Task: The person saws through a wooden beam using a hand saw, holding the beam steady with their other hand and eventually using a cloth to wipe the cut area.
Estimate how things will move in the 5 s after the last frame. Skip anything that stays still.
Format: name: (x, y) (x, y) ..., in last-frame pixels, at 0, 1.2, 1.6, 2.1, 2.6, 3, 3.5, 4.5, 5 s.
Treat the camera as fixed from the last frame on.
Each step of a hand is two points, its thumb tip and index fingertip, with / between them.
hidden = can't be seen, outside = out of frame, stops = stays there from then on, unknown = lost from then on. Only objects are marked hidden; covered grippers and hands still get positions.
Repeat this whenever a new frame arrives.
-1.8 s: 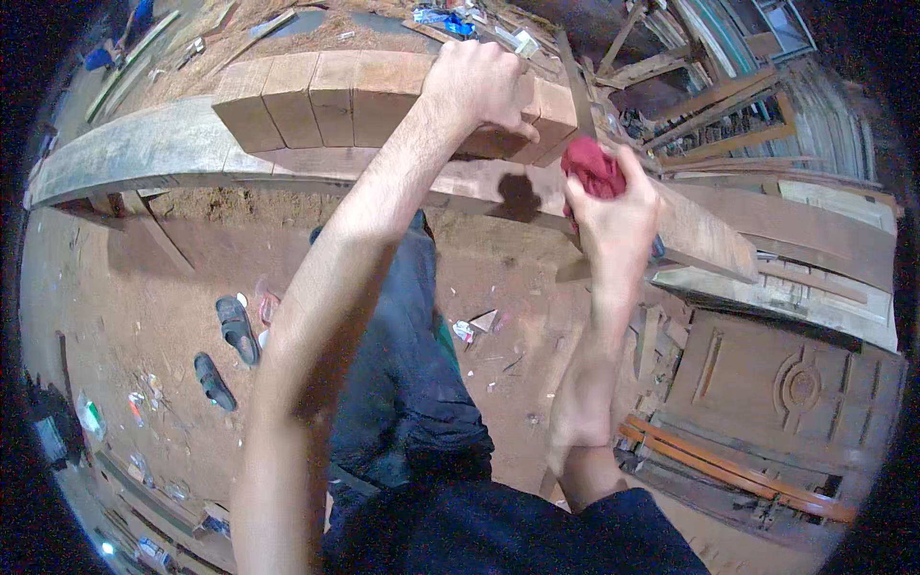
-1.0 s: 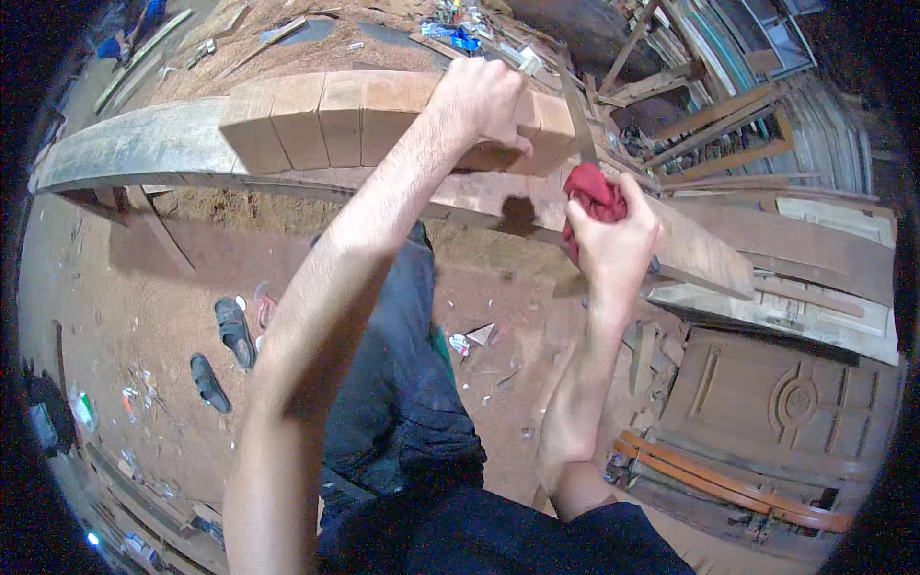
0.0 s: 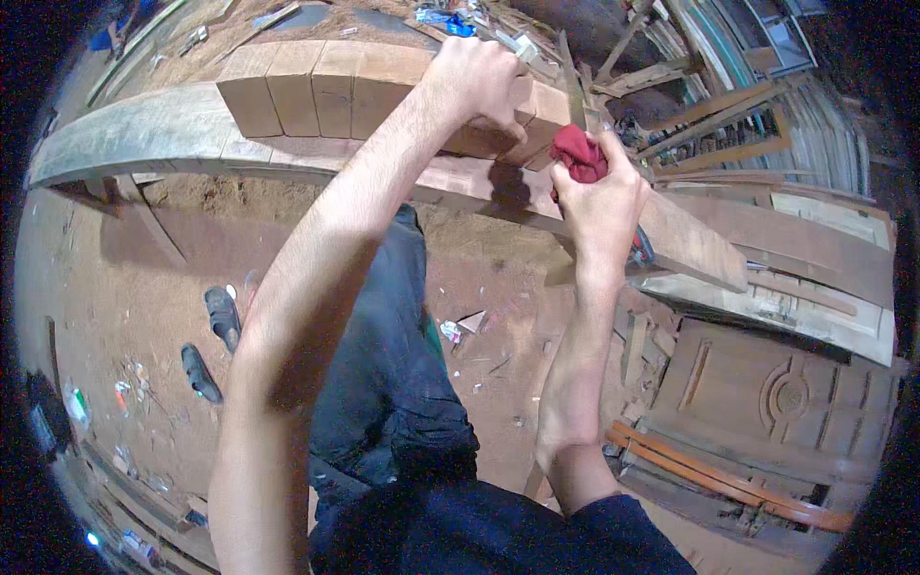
short wooden beam with saw cuts: (391, 89) (390, 128) (381, 143) (397, 165) (397, 152) (399, 141) (390, 135) (403, 130) (420, 137)
hand saw with red cloth-wrapped handle: (578, 121) (583, 240) (555, 229) (581, 243) (565, 246) (554, 221) (588, 221) (581, 235) (562, 222)
left hand: (517, 138)/(502, 77) (498, 170)/(512, 112) (497, 175)/(509, 124) (484, 196)/(497, 173) (475, 200)/(486, 171) (493, 223)/(496, 153) (489, 199)/(489, 102) (232, 138)/(228, 122) (272, 168)/(259, 143)
right hand: (558, 170)/(581, 149) (554, 297)/(599, 268) (543, 285)/(573, 256) (544, 308)/(574, 291) (537, 303)/(565, 287) (532, 283)/(571, 250) (559, 273)/(591, 257) (559, 288)/(584, 269) (544, 278)/(572, 256)

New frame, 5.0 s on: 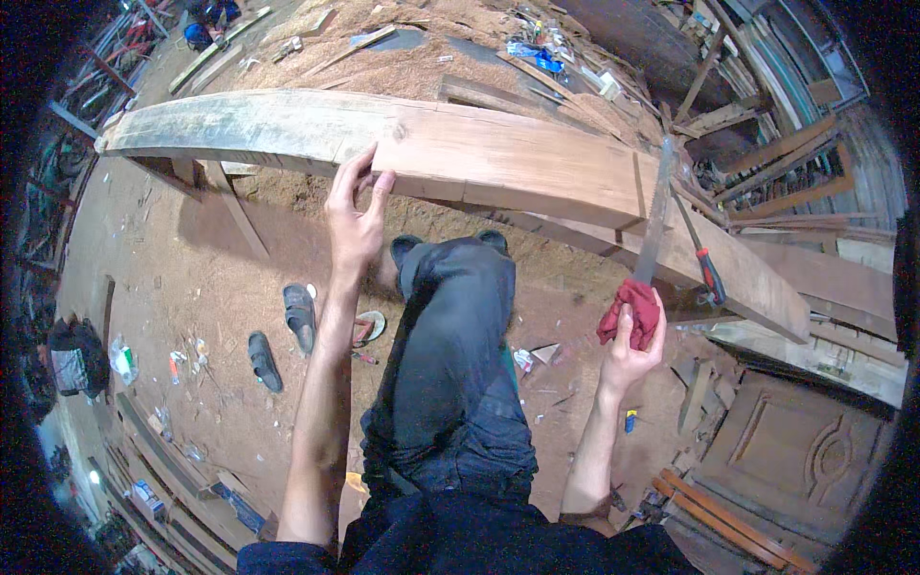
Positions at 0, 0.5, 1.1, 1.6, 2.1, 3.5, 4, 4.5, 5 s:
short wooden beam with saw cuts: (529, 164) (552, 170) (558, 168) (566, 166) (582, 167) (593, 172) (628, 194) stops
hand saw with red cloth-wrapped handle: (648, 256) (637, 252) (626, 257) (549, 205) (552, 185) (739, 265) (748, 267) (753, 266) (771, 282)
left hand: (389, 172)/(376, 148) (429, 193)/(411, 163) (475, 212)/(420, 100) (486, 204)/(432, 96) (503, 210)/(452, 102) (495, 203)/(478, 105) (538, 216)/(535, 118) stops
right hand: (627, 307)/(655, 290) (619, 305)/(644, 286) (616, 312)/(643, 289) (546, 276)/(577, 237) (554, 249)/(585, 213) (728, 285)/(734, 291) (738, 286)/(741, 289) (745, 286)/(747, 288) (757, 303)/(764, 299)

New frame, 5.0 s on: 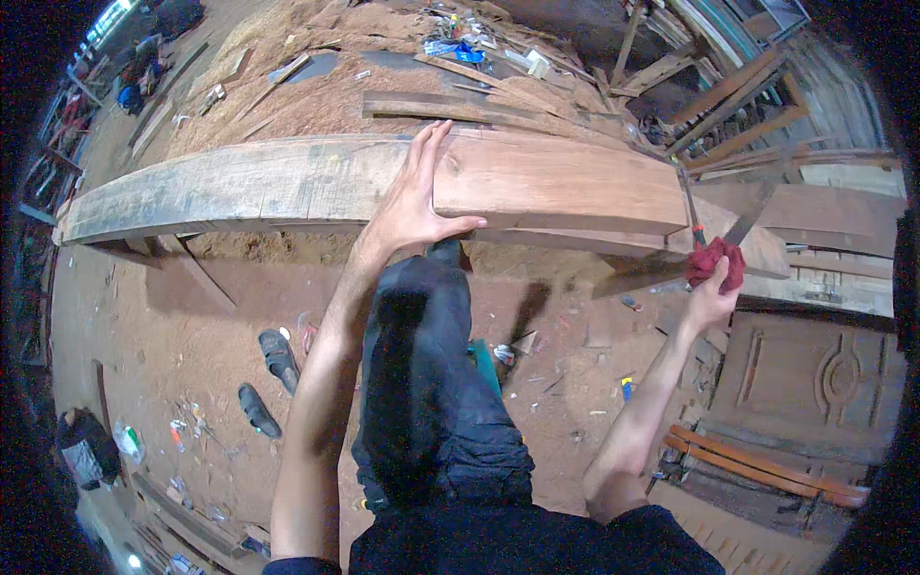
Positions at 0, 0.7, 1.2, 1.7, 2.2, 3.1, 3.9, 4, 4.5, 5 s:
hand saw with red cloth-wrapped handle: (737, 233) (515, 188) (496, 191) (499, 191) (502, 192) (494, 182) stops
right hand: (726, 257)/(733, 251) (507, 250)/(537, 209) (488, 262)/(512, 218) (480, 272)/(509, 215) (480, 269)/(509, 216) (477, 257)/(505, 198) (481, 248)/(508, 197) stops

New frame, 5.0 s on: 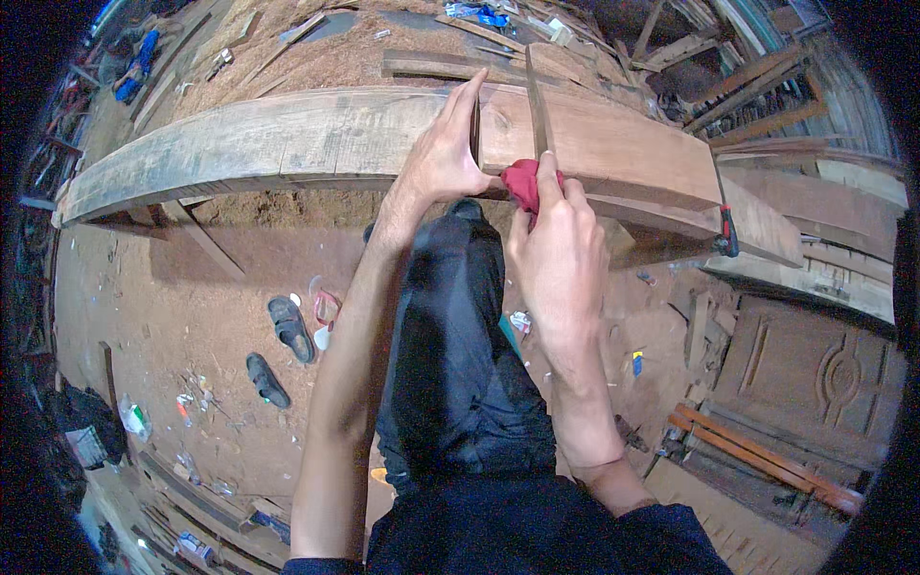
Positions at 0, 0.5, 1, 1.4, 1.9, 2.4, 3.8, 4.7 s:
right hand: (529, 210)/(557, 160) (525, 207)/(556, 159) (531, 206)/(558, 159) (532, 196)/(557, 154) (533, 199)/(554, 154) (533, 205)/(558, 157) (532, 192)/(558, 146) (538, 192)/(558, 148)

